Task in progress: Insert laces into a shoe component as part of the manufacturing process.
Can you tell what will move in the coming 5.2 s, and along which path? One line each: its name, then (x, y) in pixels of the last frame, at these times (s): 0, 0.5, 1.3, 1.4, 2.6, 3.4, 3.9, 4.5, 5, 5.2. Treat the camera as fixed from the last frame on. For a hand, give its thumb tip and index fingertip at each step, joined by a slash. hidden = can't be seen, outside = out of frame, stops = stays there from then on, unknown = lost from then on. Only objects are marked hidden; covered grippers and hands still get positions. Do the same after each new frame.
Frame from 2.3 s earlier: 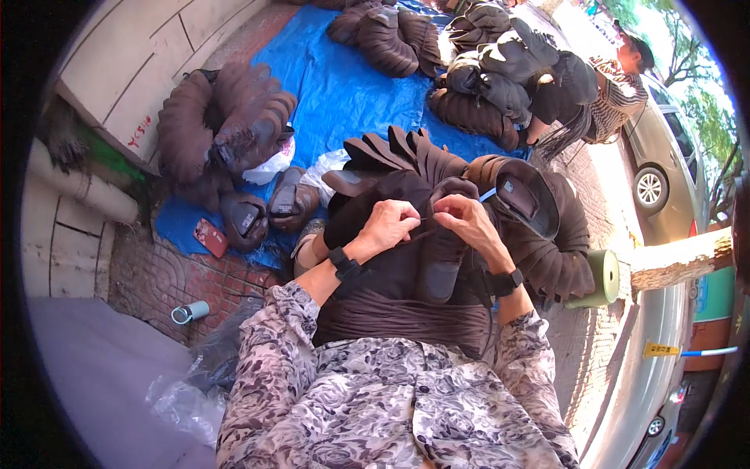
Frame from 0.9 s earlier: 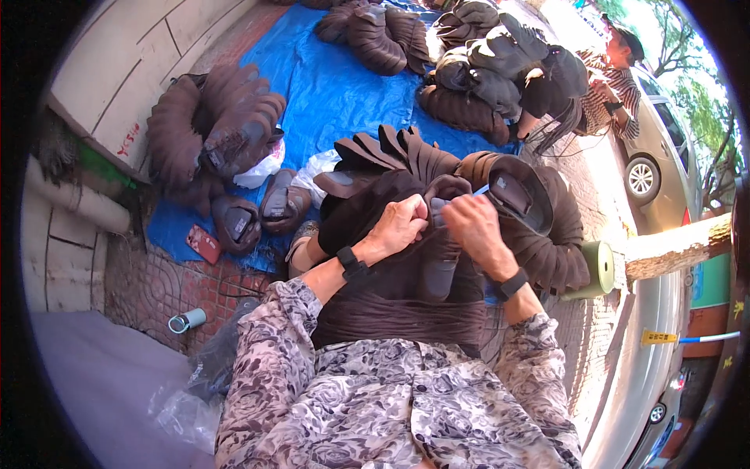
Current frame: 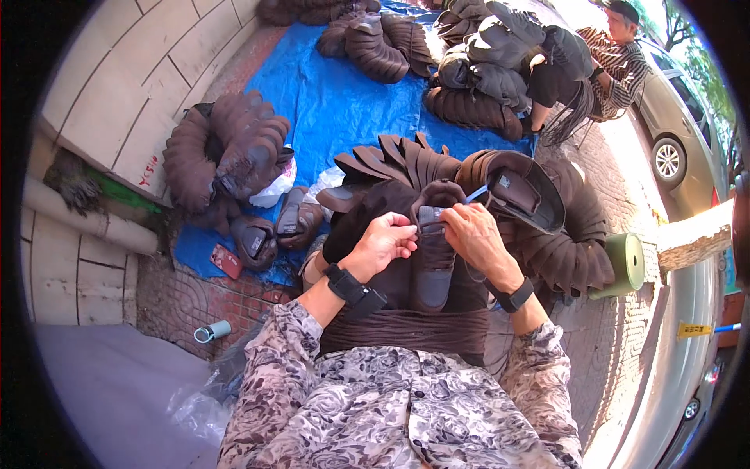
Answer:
brown shoelace: (431, 244) (429, 245) (429, 248) (430, 248) (441, 248) (429, 234) (428, 227) (433, 229) (444, 233) (444, 230)
left hand: (413, 226)/(409, 222) (409, 236)/(398, 230) (410, 239)/(403, 232) (410, 238)/(403, 232) (445, 229)/(449, 224) (382, 219)/(388, 192) (345, 196)/(340, 183) (400, 225)/(404, 219) (440, 175)/(447, 176) (447, 177)/(450, 174)
right hand: (449, 227)/(446, 221) (444, 229)/(444, 220) (437, 219)/(436, 213) (437, 218)/(436, 212) (458, 236)/(456, 209) (468, 267)/(470, 242) (468, 231)/(468, 224) (463, 214)/(472, 210) (504, 186)/(489, 173) (471, 165)/(468, 157)

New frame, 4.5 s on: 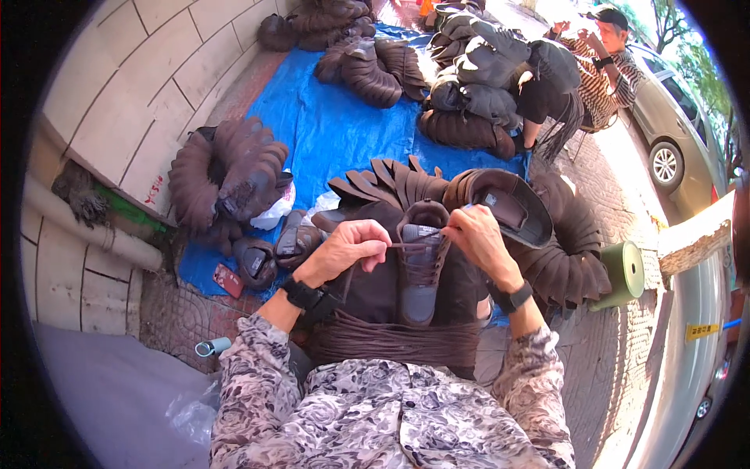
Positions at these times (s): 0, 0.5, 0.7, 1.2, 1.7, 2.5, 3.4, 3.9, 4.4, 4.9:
brown shoe upper with grey tongue: (421, 264) (421, 264) (421, 264) (421, 264) (416, 312) (423, 263) (420, 258) (414, 295) (424, 253) (420, 269)
brown shoelace: (417, 249) (421, 250) (422, 248) (430, 235) (428, 239) (424, 247) (428, 232) (399, 241) (422, 215) (431, 233)
left hand: (385, 245)/(389, 239) (416, 197)/(425, 197) (423, 198)/(427, 195) (423, 238)/(422, 232) (440, 301)/(444, 282) (406, 222)/(411, 212) (444, 278)/(448, 269) (462, 253)/(464, 247) (464, 268)/(468, 249) (426, 211)/(441, 206)
right hand: (448, 233)/(456, 228) (475, 203)/(460, 191) (443, 185)/(440, 178) (425, 178)/(429, 171) (367, 225)/(373, 218) (493, 165)/(493, 173) (405, 187)/(412, 184) (367, 208)/(370, 200) (414, 164)/(418, 163) (438, 157)/(445, 160)

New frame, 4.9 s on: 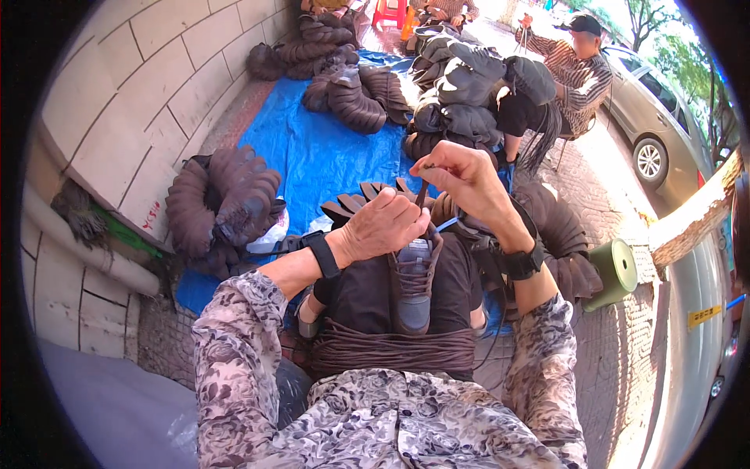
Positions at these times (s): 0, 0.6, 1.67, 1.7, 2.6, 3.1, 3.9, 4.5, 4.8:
brown shoelace: (420, 240) (416, 258) (416, 256) (416, 256) (415, 258) (411, 259) (414, 259) (418, 259) (414, 264)
left hand: (414, 222)/(427, 217) (416, 212)/(421, 218) (415, 241)/(418, 239) (414, 242)/(418, 239) (409, 231)/(411, 229) (408, 234)/(408, 231) (412, 245)/(414, 237) (414, 248)/(421, 233) (370, 235)/(368, 223)
right hand: (420, 170)/(427, 172) (430, 276)/(430, 268) (423, 237)/(421, 234) (423, 238)/(422, 236) (421, 233)/(418, 228) (417, 237)/(409, 235) (424, 238)/(421, 236) (445, 222)/(442, 219) (433, 230)/(432, 222)

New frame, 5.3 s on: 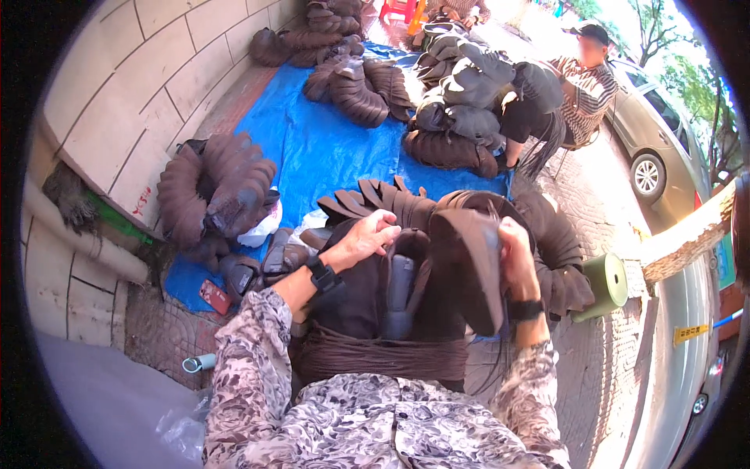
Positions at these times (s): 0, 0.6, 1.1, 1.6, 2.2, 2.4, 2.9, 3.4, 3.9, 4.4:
brown shoe upper with grey tongue: (469, 270) (482, 256) (497, 237) (484, 256) (493, 219) (494, 238) stops
brown shoe upper with grey tongue: (402, 285) (399, 277) (399, 277) (400, 278) (399, 261) (402, 263) (401, 263) (400, 263) (400, 262) (395, 274)
bundle of nested brown shoe uppers: (483, 209) (489, 206) (481, 199) (465, 217) (460, 200) (458, 212) stops
left hand: (398, 229)/(396, 221) (441, 231)/(426, 203) (440, 231)/(431, 203) (385, 258)/(400, 232) (386, 233)/(396, 223) (393, 225)/(397, 206) (406, 241)/(414, 226) (415, 242)/(417, 226) (400, 232)/(396, 218) (382, 236)/(383, 234)
right hand: (497, 231)/(494, 233) (502, 234)/(500, 228) (558, 256)/(555, 244) (489, 251)/(489, 238) (476, 211)/(484, 196) (474, 223)/(479, 211) (446, 261)/(431, 249) (436, 261)/(431, 246) (411, 255)/(417, 236) (388, 257)/(387, 235)

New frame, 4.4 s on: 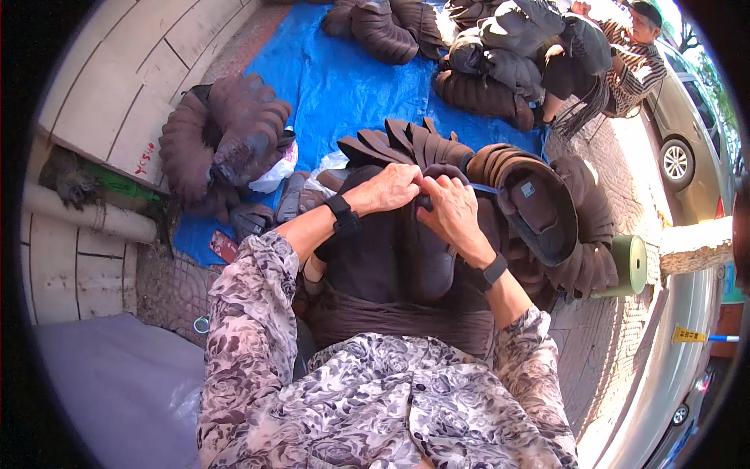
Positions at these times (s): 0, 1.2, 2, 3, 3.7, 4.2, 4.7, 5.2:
brown shoelace: hidden (474, 281) (436, 290) (442, 244) stops
left hand: (416, 186)/(417, 183) (414, 300)/(419, 305) (442, 295)/(439, 290) (425, 256)/(432, 243) (425, 266)/(438, 245) (426, 265)/(437, 243) (426, 259)/(428, 242) (427, 254)/(429, 240)
right hand: (421, 210)/(424, 186) (536, 263)/(534, 267) (437, 296)/(436, 277) (455, 248)/(457, 241) (451, 251)/(451, 246) (450, 248)/(450, 244) stops

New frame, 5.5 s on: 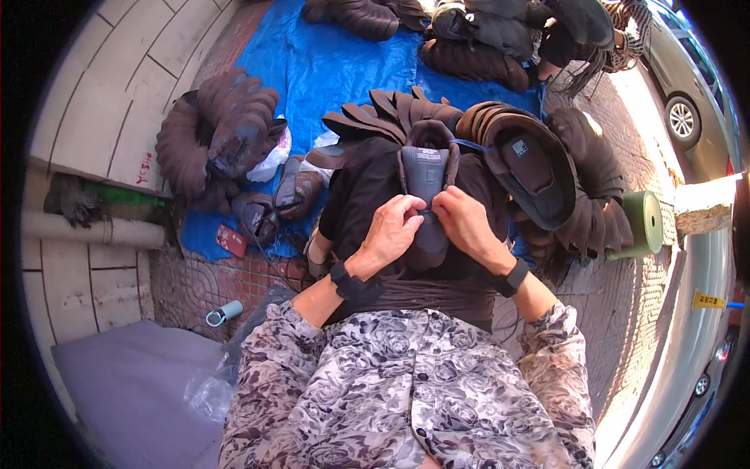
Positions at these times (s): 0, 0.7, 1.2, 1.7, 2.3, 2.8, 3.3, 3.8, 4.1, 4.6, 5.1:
left hand: (418, 219)/(421, 205) (419, 217)/(421, 207) (416, 218)/(416, 208) (406, 214)/(401, 212) (406, 211)/(401, 199) (380, 210)/(370, 210) (211, 267)/(213, 266) (174, 300)/(174, 296) (143, 295)/(140, 289) (309, 153)/(300, 126) (442, 176)/(442, 178)
right hand: (437, 210)/(437, 206) (434, 214)/(433, 209) (436, 215)/(435, 208) (438, 216)/(444, 211) (456, 226)/(458, 210) (476, 215)/(480, 215) (559, 212)/(559, 219) (662, 327)/(661, 327) (629, 308)/(631, 306) (459, 205)/(464, 184) (454, 209)/(455, 207)

